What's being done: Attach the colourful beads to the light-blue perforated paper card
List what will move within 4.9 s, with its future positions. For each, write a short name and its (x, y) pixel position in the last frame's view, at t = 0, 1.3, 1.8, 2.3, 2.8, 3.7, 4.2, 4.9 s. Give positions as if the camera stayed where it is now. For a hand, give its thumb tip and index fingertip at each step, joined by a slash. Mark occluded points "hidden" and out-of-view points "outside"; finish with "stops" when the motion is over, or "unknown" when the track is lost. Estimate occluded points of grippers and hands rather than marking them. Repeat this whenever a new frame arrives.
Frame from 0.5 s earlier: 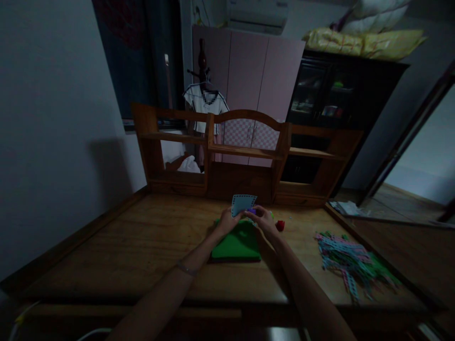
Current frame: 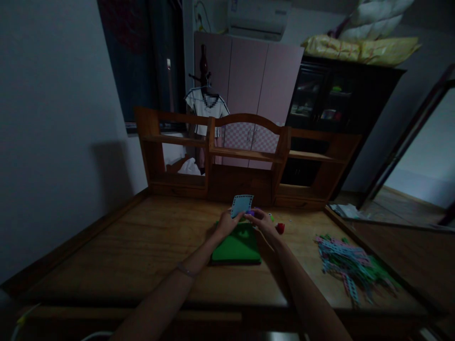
small purple craft punch: (250, 213) (260, 209) (258, 210) (257, 211) (261, 209) (263, 208) (263, 209) (258, 210)
left hand: (244, 213)/(243, 214) (241, 210)/(240, 216) (242, 211)/(241, 217) (242, 213)/(242, 219) (241, 211)/(241, 217) (237, 209)/(235, 210) (240, 213)/(237, 210) (240, 209)/(239, 215)
right hand: (249, 216)/(248, 213) (269, 204)/(256, 217) (266, 204)/(254, 213) (265, 203)/(254, 212) (268, 203)/(257, 209) (268, 202)/(262, 207) (268, 202)/(261, 206) (260, 206)/(257, 210)

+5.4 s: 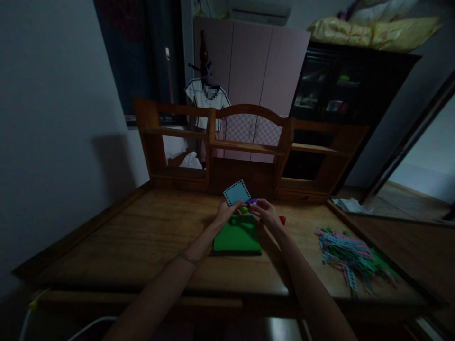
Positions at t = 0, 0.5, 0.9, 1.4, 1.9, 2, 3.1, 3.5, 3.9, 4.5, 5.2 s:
left hand: (242, 201)/(243, 202) (243, 202)/(240, 207) (242, 202)/(240, 208) (243, 204)/(240, 209) (244, 205)/(241, 211) (243, 205)/(241, 210) (244, 206)/(244, 209) (245, 206)/(244, 211) stops

